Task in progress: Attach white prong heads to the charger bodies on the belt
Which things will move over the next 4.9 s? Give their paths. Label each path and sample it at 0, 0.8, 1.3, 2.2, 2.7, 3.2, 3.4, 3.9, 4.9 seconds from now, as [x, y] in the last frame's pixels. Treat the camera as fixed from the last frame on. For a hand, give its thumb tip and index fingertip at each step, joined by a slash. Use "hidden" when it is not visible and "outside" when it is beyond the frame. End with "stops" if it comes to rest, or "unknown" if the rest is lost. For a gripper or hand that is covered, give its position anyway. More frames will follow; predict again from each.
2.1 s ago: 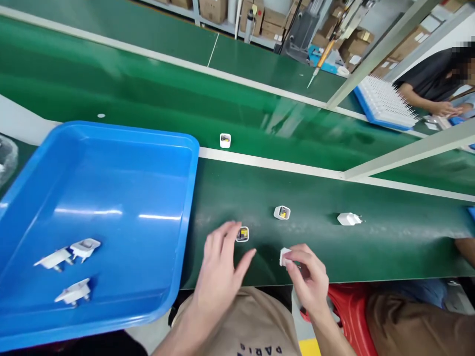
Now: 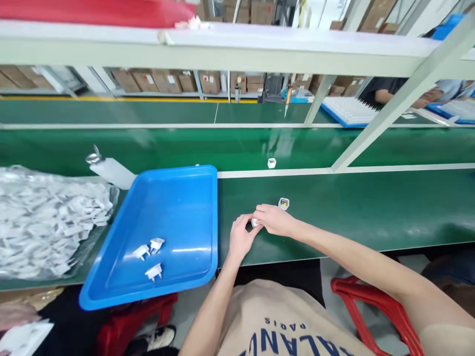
white prong head: [255, 222] [295, 225] [292, 224] [309, 193] stops
white charger body: [254, 223] [280, 233] [287, 235] [262, 231] [256, 230] [273, 239] [278, 244] [281, 249] [262, 237]
white charger body: [272, 163] [272, 163] [272, 163] [307, 158] [280, 219] stops
left hand: [259, 225]/[256, 220] [287, 232]/[280, 220] [296, 227]/[293, 220] [269, 212]/[266, 218] [261, 217]/[255, 221] [282, 228]/[272, 225] [287, 233]/[271, 226] [291, 237]/[281, 233] [266, 235]/[261, 223]
right hand: [260, 221]/[257, 224] [293, 235]/[293, 217] [289, 233]/[288, 225] [304, 162]/[303, 158] [282, 225]/[277, 217] [274, 233]/[270, 220] [276, 232]/[275, 229] [279, 235]/[283, 241] [311, 194]/[313, 188]

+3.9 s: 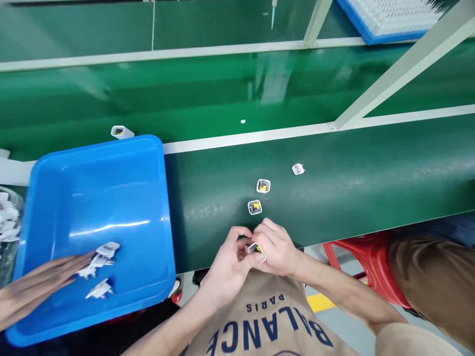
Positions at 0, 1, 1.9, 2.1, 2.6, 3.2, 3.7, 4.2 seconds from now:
white prong head: [298, 169] [298, 167] [225, 230] [229, 237] [223, 238] [230, 234] [216, 238] [353, 160]
white charger body: [256, 251] [232, 231] [230, 234] [231, 235] [231, 238] [232, 236] [219, 251] [346, 166]
left hand: [264, 254]/[253, 240] [237, 235]/[230, 222] [237, 237]/[232, 228] [235, 238]/[233, 229] [234, 238]/[233, 229] [234, 237]/[235, 230] [227, 248]/[215, 225] [195, 225]/[196, 208]
right hand: [249, 249]/[255, 252] [299, 171]/[303, 161] [235, 238]/[223, 222] [233, 240]/[232, 233] [233, 239]/[222, 239] [237, 234]/[235, 239] [228, 278]/[216, 230] [334, 169]/[346, 155]

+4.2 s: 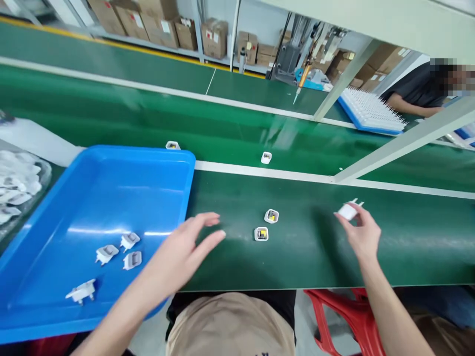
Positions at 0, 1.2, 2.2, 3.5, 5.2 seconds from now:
white prong head: [353, 208] hidden [352, 190] hidden hidden
white charger body: [347, 212] hidden [345, 192] hidden hidden
white charger body: [272, 216] [272, 216] [272, 216] [285, 219] [365, 208]
white prong head: [132, 260] [132, 260] [292, 239] [288, 217] hidden
left hand: [222, 231]/[221, 218] [188, 262]/[174, 240] [297, 251]/[285, 219] [285, 224]/[281, 217] [80, 265]/[79, 249]
right hand: [336, 212]/[346, 202] [200, 163]/[195, 162] [290, 245]/[287, 223] [287, 215]/[283, 215] unknown

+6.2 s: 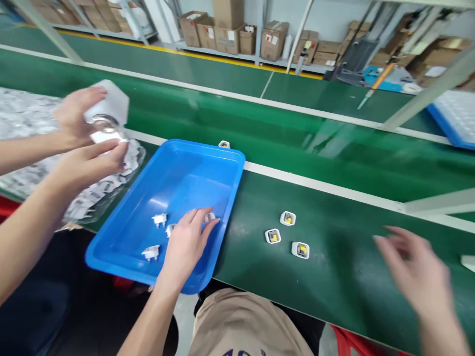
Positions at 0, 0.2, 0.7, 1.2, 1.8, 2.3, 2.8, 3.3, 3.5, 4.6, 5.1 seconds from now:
white charger body: [288, 219] [288, 219] [294, 214] [308, 220] [309, 225] [306, 224] [353, 225] [400, 231] [435, 236] stops
white charger body: [224, 144] [224, 144] [224, 144] [224, 144] [224, 144] [224, 144] [224, 144] [224, 144] [301, 165] [296, 208] [298, 210]
white prong head: [210, 217] [272, 221] [328, 223] [314, 219] [311, 221] [309, 223] [365, 224] [415, 232] [452, 237] stops
white prong head: [171, 230] [171, 230] [171, 230] [171, 230] [171, 230] [171, 230] [171, 230] [170, 233] [189, 224] [317, 207] [306, 210]
left hand: [220, 219]/[217, 212] [277, 225]/[269, 210] [292, 221]/[292, 213] [308, 230]/[302, 217] [306, 226]/[302, 223] [304, 225]/[300, 223] [231, 220]/[225, 198] [172, 231]/[170, 228] [190, 225]/[185, 221] [295, 216]/[299, 203] [303, 215]/[298, 210]

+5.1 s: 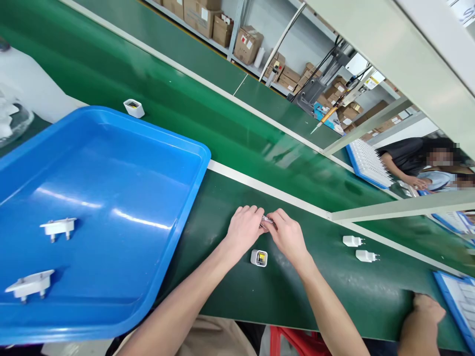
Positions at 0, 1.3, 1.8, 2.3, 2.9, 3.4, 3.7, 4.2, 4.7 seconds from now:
white charger body: [263, 222] hidden [337, 241] stops
white charger body: [134, 108] [134, 108] [231, 178] [263, 201] [253, 224] [264, 225] [264, 225] [268, 226] [270, 233]
white prong head: [268, 221] hidden hidden [345, 241] stops
white prong head: hidden hidden hidden hidden [42, 252] [104, 234] [295, 261] [277, 227] [273, 232]

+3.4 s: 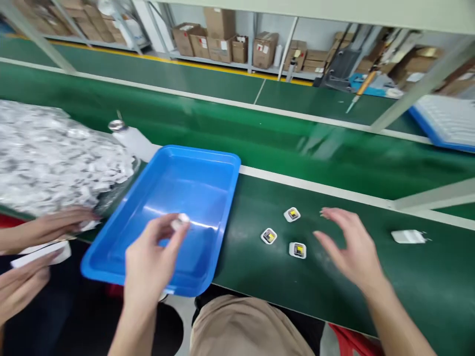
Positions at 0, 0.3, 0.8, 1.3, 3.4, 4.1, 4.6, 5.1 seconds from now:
white charger body: [292, 214] [292, 214] [302, 216] [305, 222] [383, 223] [379, 212] [379, 214] [375, 219]
white prong head: [180, 222] [326, 245] [310, 216] [308, 222] [395, 224] [390, 213] [390, 214] [386, 219]
left hand: [195, 226]/[187, 221] [309, 245]/[303, 226] [298, 223]/[304, 215] [298, 226]/[306, 221] unknown
right hand: [314, 235]/[317, 212] [321, 244]/[318, 239] [314, 220]/[309, 220] [309, 220]/[309, 225] [420, 248]/[422, 240] [384, 231]/[384, 215] [391, 237]/[383, 216] [399, 240]/[399, 226]

